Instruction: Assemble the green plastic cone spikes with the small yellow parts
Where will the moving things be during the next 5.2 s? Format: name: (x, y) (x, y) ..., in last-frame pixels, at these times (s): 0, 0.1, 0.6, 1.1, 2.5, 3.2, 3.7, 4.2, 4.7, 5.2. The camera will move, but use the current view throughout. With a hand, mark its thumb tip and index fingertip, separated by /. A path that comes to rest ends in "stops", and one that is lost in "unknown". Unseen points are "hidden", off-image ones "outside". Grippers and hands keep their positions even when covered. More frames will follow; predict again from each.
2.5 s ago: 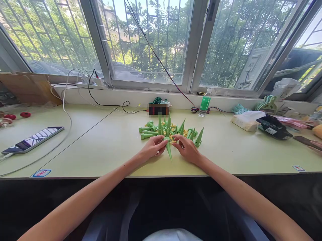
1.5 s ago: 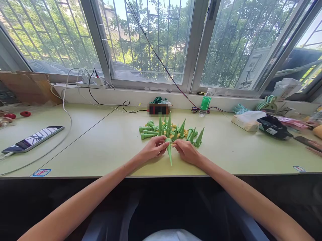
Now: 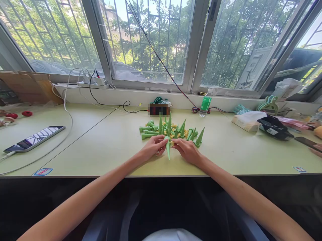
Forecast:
left hand: (170, 139)/(166, 145) (170, 140)/(166, 145) (172, 145)/(168, 149) (172, 145)/(165, 149) (170, 142)/(165, 147) (172, 144)/(169, 147) (170, 141)/(166, 146) (170, 139)/(167, 146) (172, 144)/(168, 148) (173, 146)/(167, 150)
right hand: (173, 146)/(171, 143) (174, 147)/(171, 143) (174, 145)/(178, 151) (175, 143)/(178, 150) (174, 147)/(173, 148) (175, 146)/(177, 152) (174, 145)/(175, 148) (174, 147)/(172, 144) (175, 146)/(178, 151) (175, 144)/(180, 152)

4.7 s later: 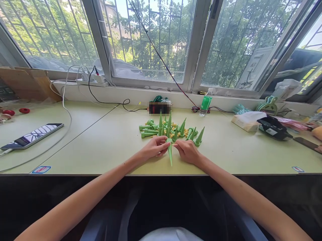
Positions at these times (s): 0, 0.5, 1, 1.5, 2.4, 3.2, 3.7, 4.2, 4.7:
green plastic cone spike: (170, 150) (171, 151) (169, 147) (170, 147) (169, 149) (167, 144) (168, 147) (170, 151) (169, 152)
right hand: (175, 145)/(178, 150) (175, 143)/(179, 151) (175, 144)/(171, 139) (174, 144)/(171, 142) (173, 144)/(173, 147) (174, 146)/(171, 144) (174, 146)/(173, 147) (175, 145)/(177, 151) (174, 144)/(178, 150)

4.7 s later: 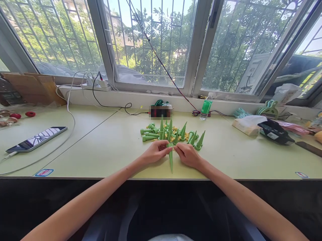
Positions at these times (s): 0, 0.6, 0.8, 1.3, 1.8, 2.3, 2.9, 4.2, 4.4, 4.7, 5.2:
left hand: (173, 149)/(167, 152) (171, 142)/(166, 150) (171, 143)/(166, 150) (172, 146)/(169, 148) (173, 148)/(170, 150) (171, 142)/(168, 147) (172, 145)/(167, 150) (174, 152)/(173, 149) (174, 151)/(173, 150) (171, 143)/(167, 148) (171, 143)/(167, 149)
right hand: (175, 147)/(179, 154) (174, 148)/(172, 143) (175, 149)/(172, 146) (175, 149)/(173, 150) (176, 149)/(179, 155) (173, 149)/(173, 147) (174, 151)/(175, 153) (177, 146)/(182, 154) (176, 146)/(181, 154) (175, 146)/(174, 143) (175, 148)/(173, 149)

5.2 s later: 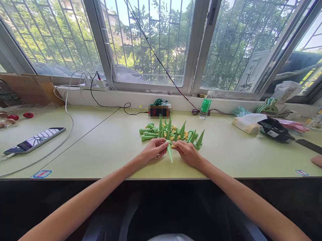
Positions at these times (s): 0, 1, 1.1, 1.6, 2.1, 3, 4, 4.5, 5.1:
right hand: (174, 148)/(172, 148) (175, 146)/(177, 152) (175, 146)/(177, 152) (174, 143)/(179, 152) (174, 141)/(179, 150) (172, 147)/(179, 153) (173, 149)/(179, 154) stops

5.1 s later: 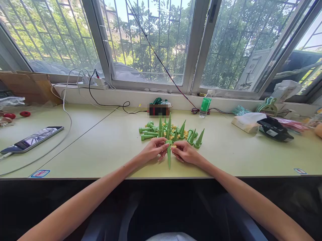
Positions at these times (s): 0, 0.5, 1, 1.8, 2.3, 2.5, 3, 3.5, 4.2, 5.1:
green plastic cone spike: (169, 152) (168, 153) (169, 152) (169, 149) (169, 149) (169, 149) (170, 150) (168, 151) (167, 155) (169, 145)
right hand: (170, 148)/(178, 155) (170, 149)/(178, 154) (170, 149)/(176, 154) (173, 142)/(176, 154) (173, 141)/(175, 153) (173, 141)/(175, 153) (173, 140)/(176, 153) (173, 143)/(179, 151) (173, 143)/(178, 150) (177, 139)/(180, 145)

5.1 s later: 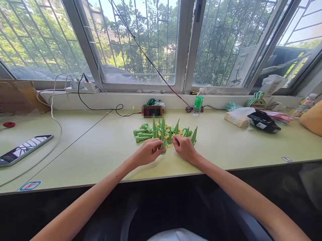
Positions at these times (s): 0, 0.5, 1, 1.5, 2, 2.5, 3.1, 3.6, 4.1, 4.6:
left hand: (165, 149)/(161, 152) (164, 148)/(160, 148) (156, 141)/(153, 150) (157, 139)/(154, 149) (158, 139)/(155, 150) (159, 140)/(155, 151) (160, 141)/(153, 151) stops
right hand: (173, 139)/(176, 145) (173, 140)/(175, 145) (179, 140)/(179, 137) (181, 140)/(180, 135) (182, 137)/(181, 136) (187, 135)/(184, 133) (182, 139)/(183, 141) (182, 140)/(183, 140) (181, 140)/(181, 139) (180, 140)/(180, 141)

